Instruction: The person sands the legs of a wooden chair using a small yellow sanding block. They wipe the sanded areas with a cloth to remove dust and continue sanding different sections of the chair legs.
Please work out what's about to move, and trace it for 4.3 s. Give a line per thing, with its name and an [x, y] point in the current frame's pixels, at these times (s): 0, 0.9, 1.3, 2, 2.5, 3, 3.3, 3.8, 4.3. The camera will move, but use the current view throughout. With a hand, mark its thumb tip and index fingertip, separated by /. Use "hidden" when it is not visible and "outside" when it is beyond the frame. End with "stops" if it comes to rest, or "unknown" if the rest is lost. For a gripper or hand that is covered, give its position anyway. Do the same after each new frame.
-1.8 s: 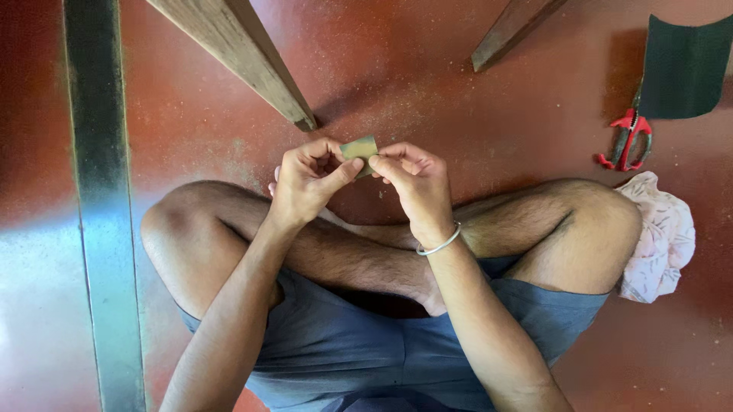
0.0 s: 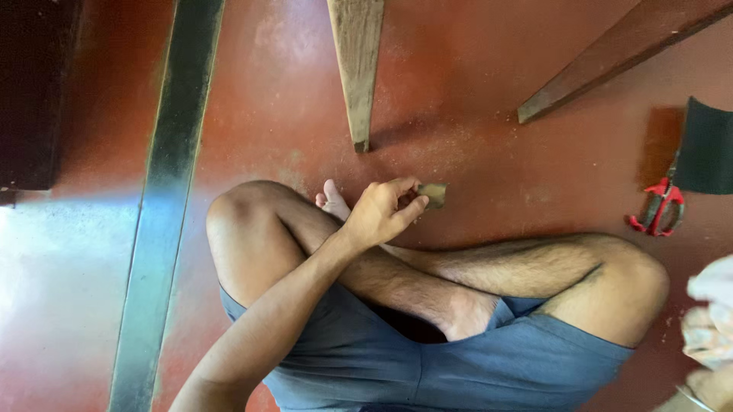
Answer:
small yellow-backed sandpaper piece: [431, 195] [386, 170] [299, 127] [307, 124] [300, 115] [284, 119] [253, 126] [249, 124] [262, 129]
pale pink cloth: hidden hidden [408, 96] [408, 107] [445, 52] [369, 148] [171, 100] [319, 114] [374, 162]
left hand: [425, 203]/[422, 201] [378, 177]/[379, 159] [292, 133]/[302, 124] [298, 129]/[310, 125] [290, 121]/[300, 120] [275, 125]/[284, 120] [246, 133]/[255, 136] [241, 132]/[250, 132] [256, 137]/[266, 133]

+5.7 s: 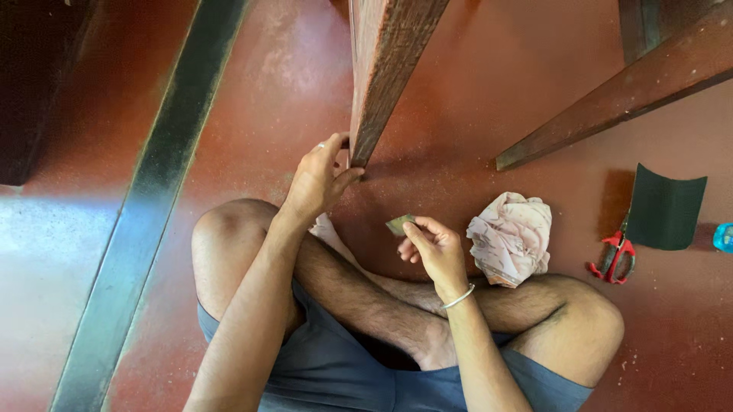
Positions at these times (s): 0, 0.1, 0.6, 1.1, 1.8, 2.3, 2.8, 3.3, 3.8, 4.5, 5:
small yellow-backed sandpaper piece: [401, 224] [402, 223] [399, 226] [402, 225] [400, 188] [399, 184] [417, 177] [412, 207] [387, 185] [383, 201] [383, 201]
wooden chair: [391, 51] [391, 51] [391, 51] [388, 54] [439, 85] [436, 81] [420, 73] [369, 77] [358, 77] [369, 71] [373, 72]
left hand: [361, 171]/[352, 137] [359, 173]/[352, 138] [363, 173]/[354, 137] [370, 160]/[362, 159] [397, 128]/[394, 146] [351, 140]/[399, 137] [352, 99]/[404, 150] [345, 91]/[396, 126] [346, 90]/[393, 123] [351, 100]/[398, 131] [351, 97]/[397, 131]
right hand: [407, 227]/[402, 224] [409, 226]/[403, 221] [407, 226]/[402, 226] [410, 227]/[405, 227] [380, 217]/[394, 187] [370, 217]/[378, 194] [390, 215]/[402, 189] [411, 210]/[423, 194] [385, 185]/[404, 189] [385, 193]/[404, 201] [387, 199]/[405, 205]

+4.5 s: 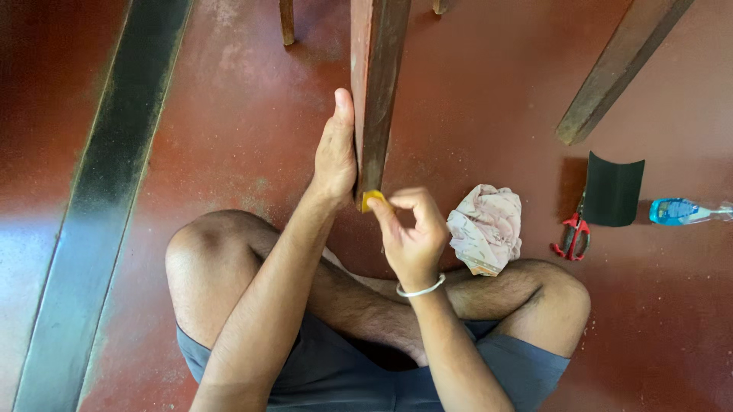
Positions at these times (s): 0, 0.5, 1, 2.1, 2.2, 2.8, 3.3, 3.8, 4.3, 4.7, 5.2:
small yellow-backed sandpaper piece: [372, 200] [372, 200] [373, 193] [369, 176] [373, 159] [365, 189] [377, 166] [378, 172] [378, 187] [370, 197] [397, 136]
wooden chair: [378, 71] [377, 69] [371, 79] [376, 74] [379, 72] [377, 61] [379, 57] [375, 57] [367, 53] [361, 53] [372, 52]
right hand: [373, 192]/[394, 199] [375, 198]/[394, 203] [374, 195]/[395, 201] [368, 180]/[390, 193] [376, 167]/[397, 179] [366, 183]/[388, 194] [376, 161]/[398, 177] [378, 163]/[399, 178] [375, 182]/[393, 190] [370, 199]/[385, 199] [389, 137]/[412, 143]

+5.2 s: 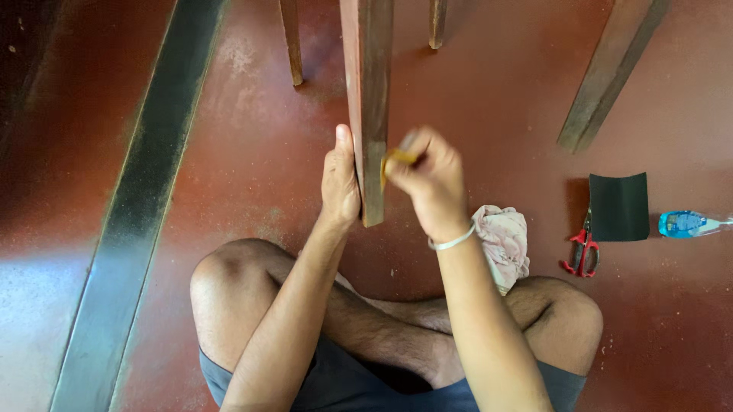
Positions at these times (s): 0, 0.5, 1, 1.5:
small yellow-backed sandpaper piece: [393, 161] [379, 158] [365, 189] [371, 136]
wooden chair: [369, 89] [375, 84] [381, 89] [387, 83]
left hand: [336, 133]/[380, 157] [343, 143]/[384, 154] [349, 143]/[369, 181] [351, 145]/[381, 162]
right hand: [385, 163]/[407, 167] [380, 151]/[404, 160] [365, 181]/[390, 196] [373, 139]/[399, 157]

